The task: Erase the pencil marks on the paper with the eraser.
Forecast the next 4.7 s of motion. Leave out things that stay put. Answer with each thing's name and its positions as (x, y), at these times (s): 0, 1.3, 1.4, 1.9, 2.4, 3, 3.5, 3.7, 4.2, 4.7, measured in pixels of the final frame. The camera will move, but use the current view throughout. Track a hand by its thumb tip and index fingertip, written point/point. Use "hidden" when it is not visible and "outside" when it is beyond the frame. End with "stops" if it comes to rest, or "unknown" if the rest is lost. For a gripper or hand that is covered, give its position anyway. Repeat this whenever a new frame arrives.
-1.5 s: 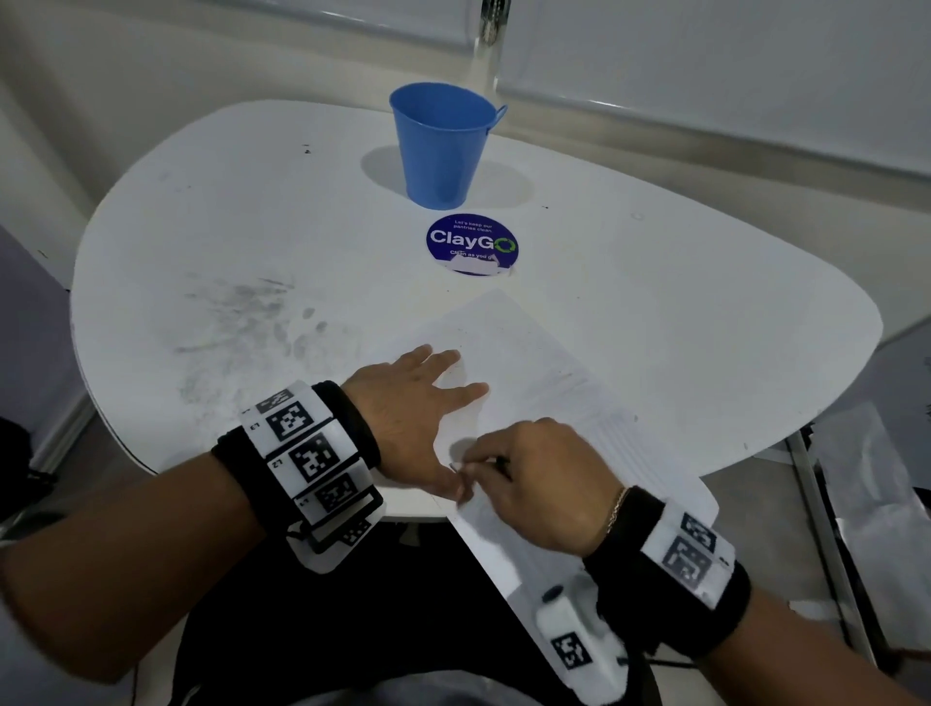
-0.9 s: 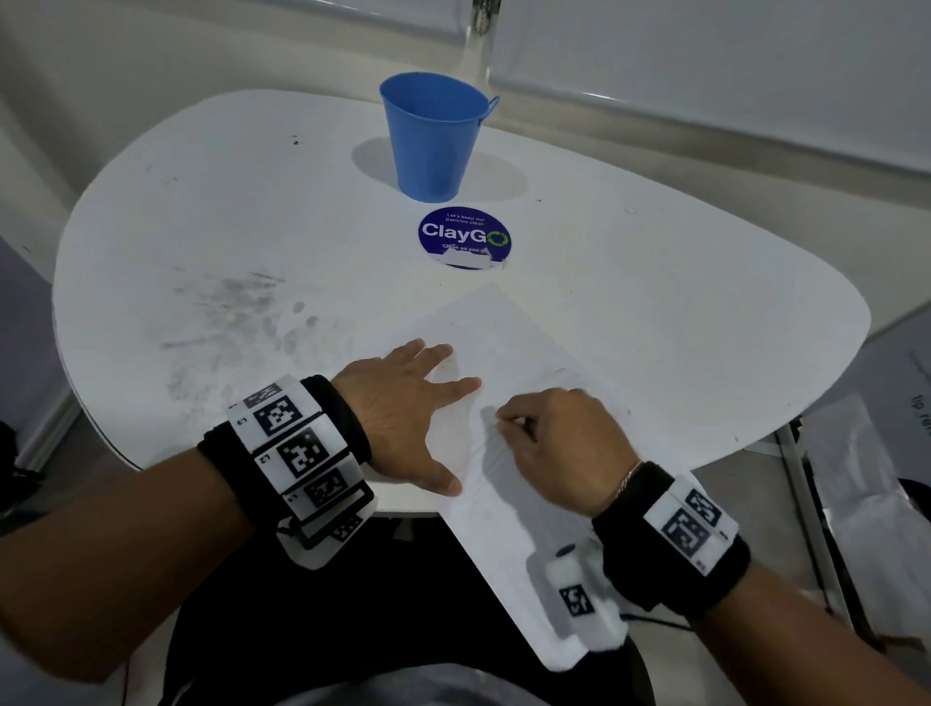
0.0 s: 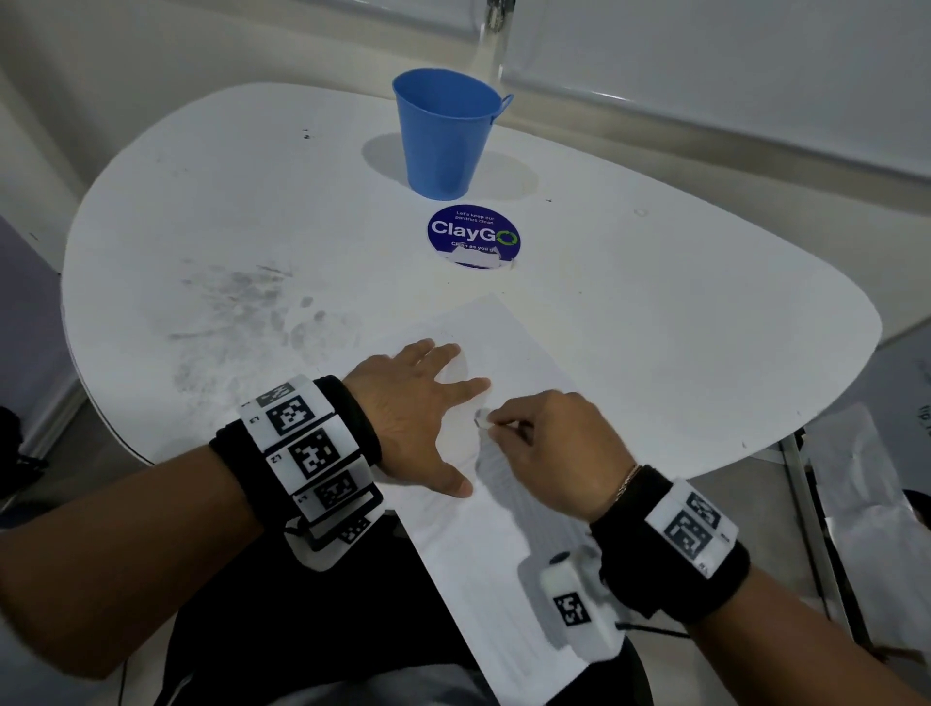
small white eraser: (483, 421) (504, 416) (538, 389) (510, 417) (547, 389) (547, 392) (543, 400) (561, 384) (559, 384) (561, 377)
right hand: (492, 422)/(486, 432) (514, 413)/(509, 429) (544, 383)/(539, 397) (519, 414)/(512, 430) (557, 383)/(546, 394) (557, 387)/(549, 400) (548, 396)/(540, 411) (567, 381)/(556, 393) (568, 379)/(558, 390) (569, 371)/(562, 387)

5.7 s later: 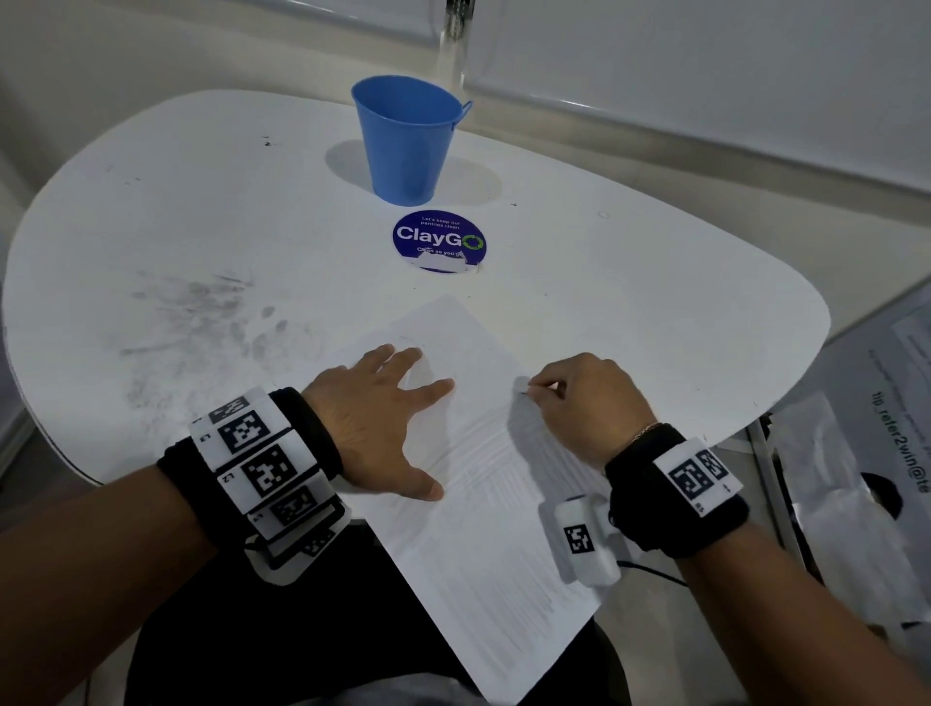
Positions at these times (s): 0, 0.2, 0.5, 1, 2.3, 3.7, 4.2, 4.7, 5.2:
small white eraser: (524, 387) (523, 386) (520, 390) (525, 384) (447, 432) (446, 427) (438, 453) (464, 429) (464, 427)
white paper sheet with pencil marks: (477, 483) (479, 480) (501, 428) (501, 421) (507, 423) stops
left hand: (445, 486)/(454, 372) (446, 481)/(453, 369) (446, 456)/(444, 355) (438, 438)/(445, 359) (450, 464)/(450, 372) stops
right hand: (532, 385)/(524, 398) (532, 381)/(523, 393) (526, 385)/(520, 397) (527, 383)/(523, 393) (451, 425)/(440, 433) (453, 420)/(438, 418) (451, 445)/(440, 461) (471, 424)/(461, 434) (475, 418)/(461, 423)

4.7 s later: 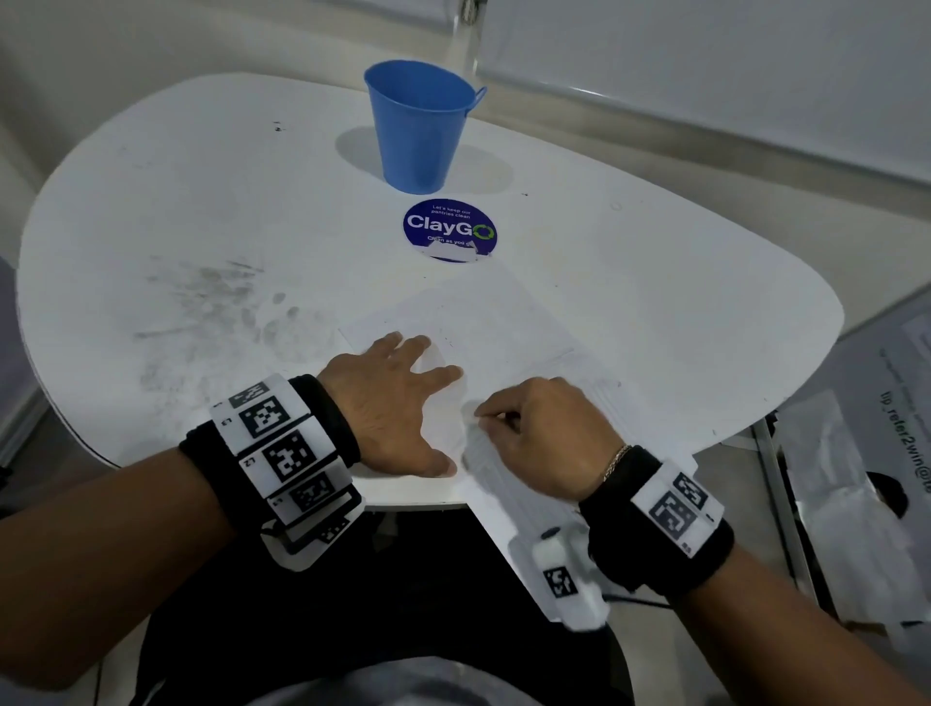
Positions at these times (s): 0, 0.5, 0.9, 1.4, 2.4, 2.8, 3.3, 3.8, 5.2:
small white eraser: (474, 418) (473, 416) (486, 403) (453, 431) (464, 428) (499, 392) (482, 420) (497, 400) (467, 424)
right hand: (481, 413)/(470, 423) (485, 407)/(470, 412) (496, 396)/(483, 402) (469, 425)/(452, 439) (478, 419)/(467, 430) (512, 387)/(499, 395) (495, 419)/(486, 435) (514, 391)/(497, 406) (480, 417)/(474, 431)

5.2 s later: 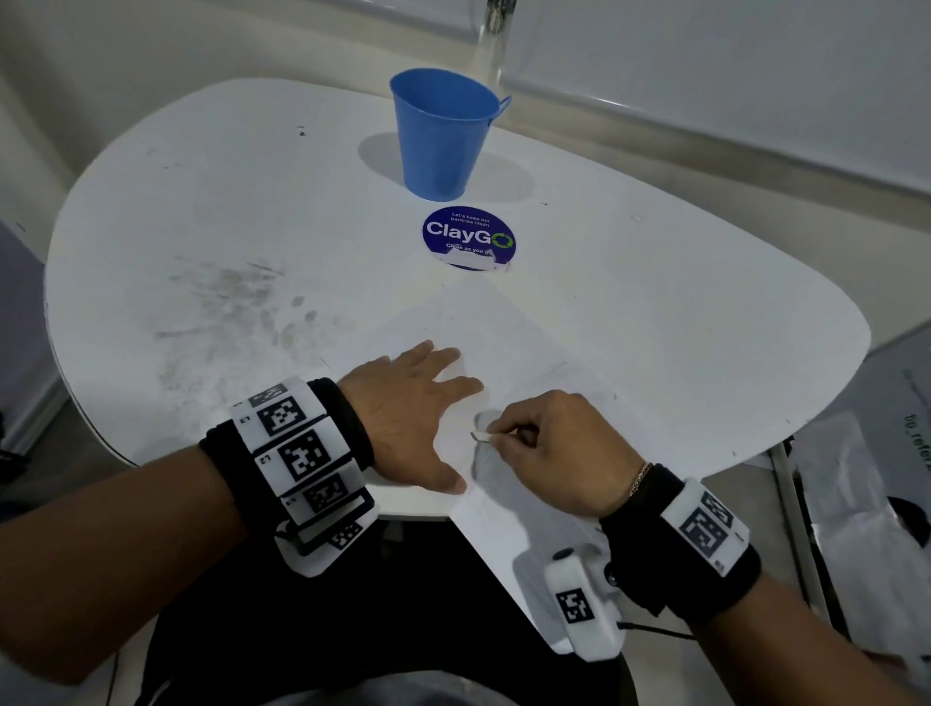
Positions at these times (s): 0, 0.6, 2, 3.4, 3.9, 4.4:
small white eraser: (482, 435) (492, 422) (479, 445) (498, 427) (474, 454) (524, 407)
white paper sheet with pencil marks: (524, 444) (510, 463) stops
left hand: (468, 478)/(483, 373) (461, 491)/(490, 380) stops
right hand: (495, 429)/(488, 443) (499, 420)/(489, 433) (496, 443)/(484, 453) (513, 416)/(495, 428) (490, 437)/(467, 444) (531, 400)/(522, 413)

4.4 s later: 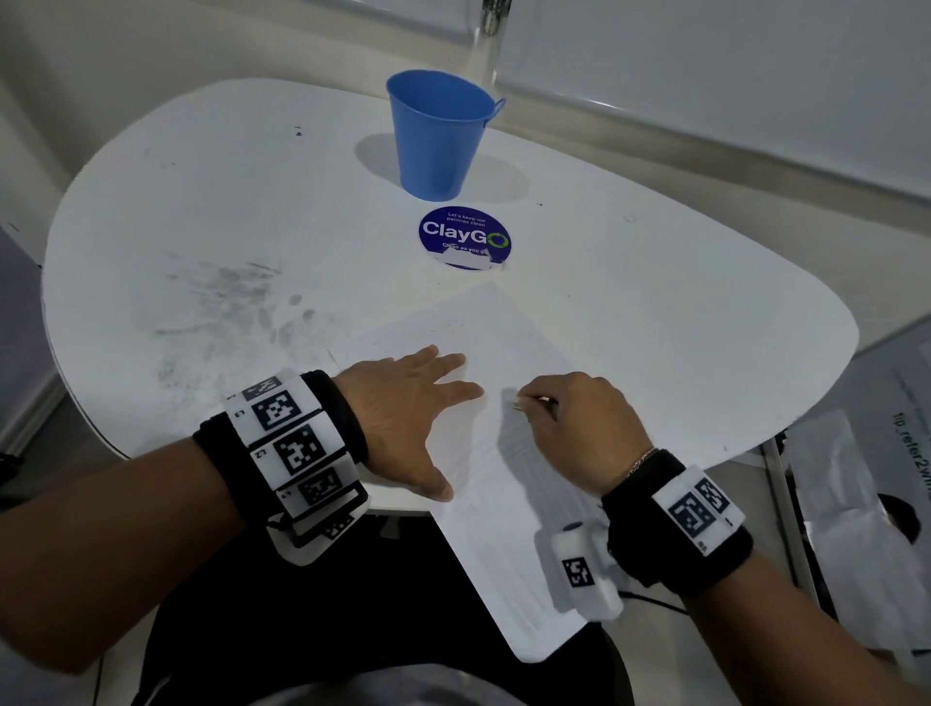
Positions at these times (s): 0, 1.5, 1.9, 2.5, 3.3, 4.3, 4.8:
small white eraser: (519, 403) (508, 401) (520, 394) (514, 403) (534, 393) (529, 403) (542, 386)
white paper sheet with pencil marks: (508, 456) (497, 471) stops
right hand: (526, 396)/(517, 409) (524, 397)/(508, 399) (532, 391)/(516, 393) (526, 398)/(507, 404) (545, 390)/(532, 395) (540, 398)/(526, 408) (553, 382)/(540, 391)

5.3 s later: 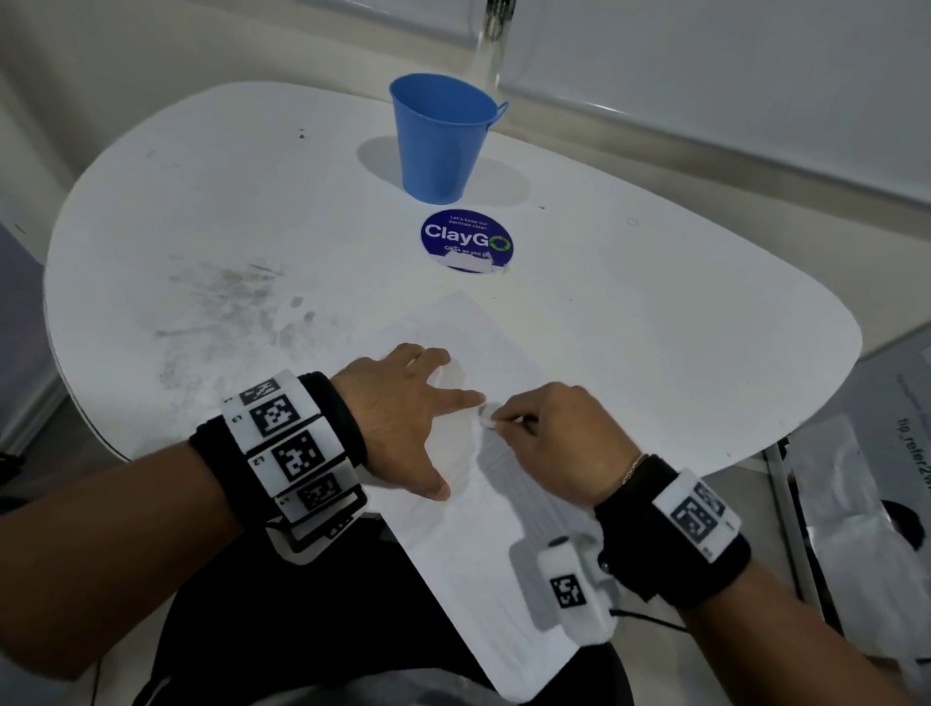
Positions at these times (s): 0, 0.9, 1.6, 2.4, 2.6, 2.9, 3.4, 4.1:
small white eraser: (489, 422) (497, 425) (507, 413) (529, 389) (507, 403) (501, 406) (494, 414) (457, 451)
white paper sheet with pencil marks: (495, 477) (492, 480) (497, 459) (508, 427) stops
left hand: (455, 482)/(487, 382) (453, 481)/(488, 383) (462, 449)/(491, 365) (464, 478)/(479, 371) (465, 481)/(481, 370) stops
right hand: (502, 418)/(490, 428) (510, 422)/(504, 439) (523, 408)/(511, 414) (536, 388)/(524, 389) (521, 397)/(507, 398) (514, 399)/(498, 397) (505, 411)/(491, 417) (474, 445)/(456, 455)

